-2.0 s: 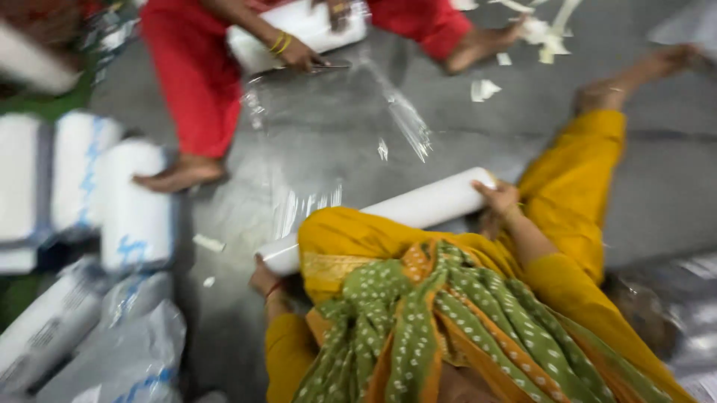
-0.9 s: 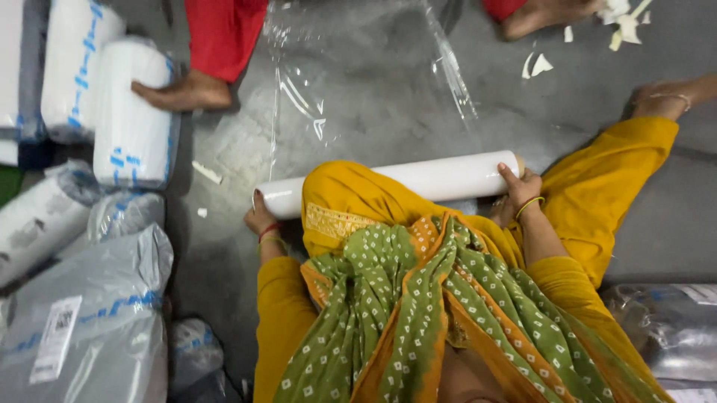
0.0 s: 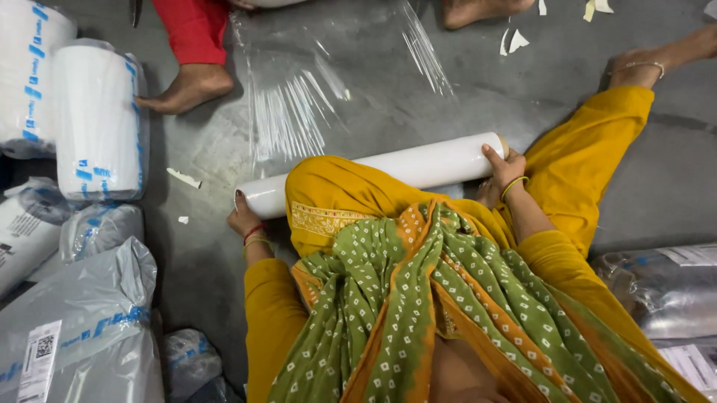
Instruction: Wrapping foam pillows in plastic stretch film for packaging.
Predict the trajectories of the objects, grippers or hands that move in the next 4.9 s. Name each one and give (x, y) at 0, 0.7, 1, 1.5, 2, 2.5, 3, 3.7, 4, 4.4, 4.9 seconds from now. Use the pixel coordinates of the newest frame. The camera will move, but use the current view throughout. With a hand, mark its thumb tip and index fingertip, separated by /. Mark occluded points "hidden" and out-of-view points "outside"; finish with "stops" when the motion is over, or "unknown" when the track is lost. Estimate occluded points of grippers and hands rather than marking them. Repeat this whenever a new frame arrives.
white roll of stretch film: (372, 176) (372, 174) (375, 174) (381, 171) (379, 172) (377, 170) (382, 170) (375, 163) (376, 162) (376, 144) (375, 142)
left hand: (237, 188)/(249, 196) (239, 187)/(252, 194) (242, 187)/(254, 197) (244, 180)/(257, 192) (246, 182)/(259, 196) (245, 182)/(258, 194) (248, 178)/(258, 193) (245, 177)/(255, 190) (246, 171)/(248, 187) (234, 161)/(246, 174) (230, 160)/(247, 169)
right hand: (486, 145)/(490, 145) (490, 146)/(493, 148) (490, 145)/(494, 146) (495, 141)/(499, 141) (495, 140)/(501, 142) (496, 140)/(499, 141) (498, 140)/(504, 141) (495, 135)/(501, 137) (484, 133)/(494, 136) (486, 115)/(487, 117) (501, 117)/(497, 118)

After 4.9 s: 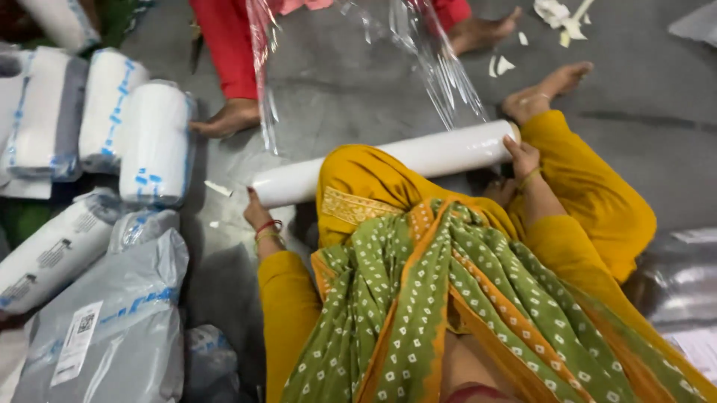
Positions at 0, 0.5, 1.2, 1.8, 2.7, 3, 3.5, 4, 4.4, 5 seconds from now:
white roll of stretch film: (384, 162) (377, 154) (378, 162) (376, 177) (374, 174) (379, 173) (387, 178) stops
left hand: (247, 183)/(263, 191) (234, 179)/(250, 186) (237, 194)/(254, 208) (250, 196)/(262, 216) (243, 197)/(250, 207) (262, 204)/(262, 210) (265, 201)/(265, 206) (263, 200)/(268, 202) (257, 203)/(266, 213) (256, 204)/(266, 214)
right hand: (507, 134)/(503, 137) (507, 126)/(502, 135) (499, 132)/(504, 145) (482, 142)/(494, 153) (477, 138)/(489, 143) (483, 131)/(500, 134) (484, 144)/(499, 149) stops

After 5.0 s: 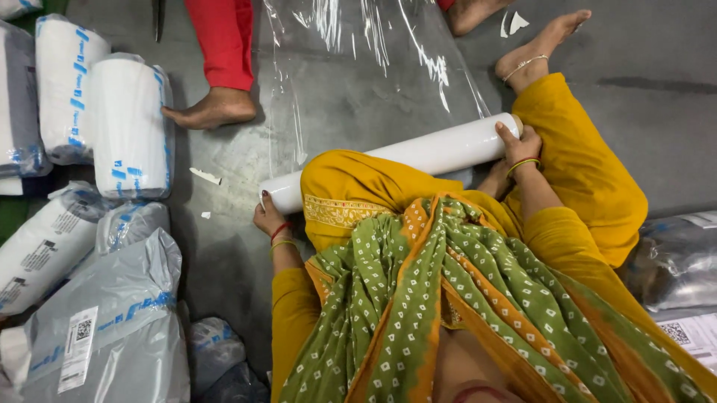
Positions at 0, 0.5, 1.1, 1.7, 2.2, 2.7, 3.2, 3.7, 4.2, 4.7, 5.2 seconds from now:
white roll of stretch film: (390, 162) (390, 162) (391, 163) (394, 164) (406, 164) (405, 162) (405, 163) (402, 164) (400, 164) (393, 165) (392, 163)
right hand: (498, 124)/(510, 126) (498, 125)/(509, 127) (498, 126)/(509, 127) (504, 128)/(513, 128) (513, 125)/(523, 126) (513, 122)/(524, 123) (512, 121)/(525, 124) (512, 121)/(523, 122) (513, 123)/(524, 124) (508, 123)/(517, 124) (507, 122)/(517, 124)

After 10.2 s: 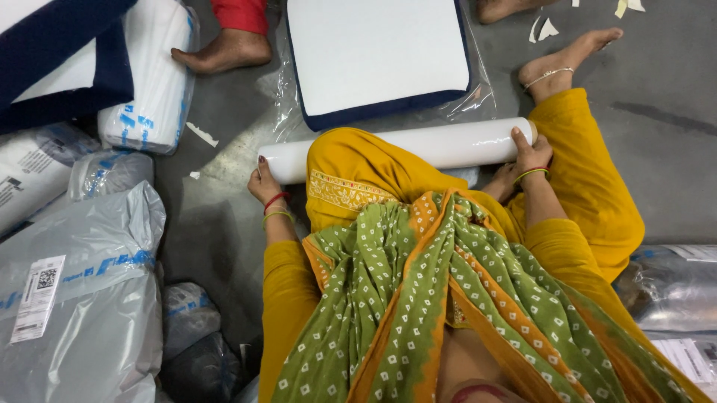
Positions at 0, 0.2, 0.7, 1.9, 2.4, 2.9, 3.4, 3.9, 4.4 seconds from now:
left hand: (261, 156)/(273, 168) (261, 156)/(273, 166) (254, 158)/(271, 168) (259, 170)/(272, 181) stops
right hand: (516, 128)/(523, 132) (516, 127)/(523, 132) (528, 126)/(521, 136) (512, 135)/(513, 141) stops

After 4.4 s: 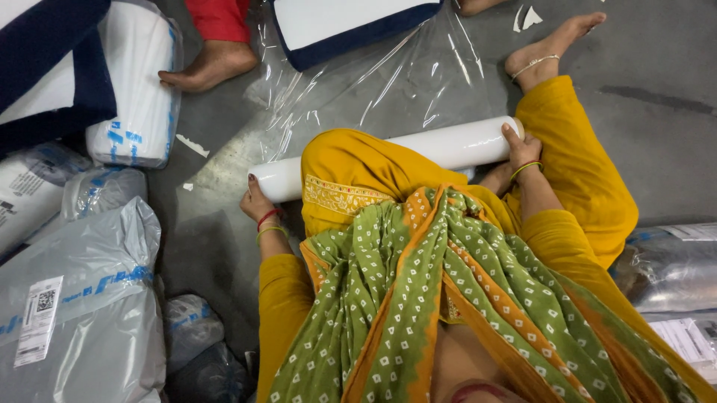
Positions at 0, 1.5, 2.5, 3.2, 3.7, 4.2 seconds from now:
white roll of stretch film: (385, 159) (385, 157) (380, 137) (385, 151) stops
left hand: (250, 174)/(265, 182) (251, 173)/(265, 180) (234, 154)/(252, 161) (258, 165)/(268, 185) (255, 166)/(262, 175) (254, 166)/(262, 174)
right hand: (506, 125)/(507, 130) (507, 124)/(508, 130) (522, 118)/(512, 126) (506, 123)/(509, 127) stops

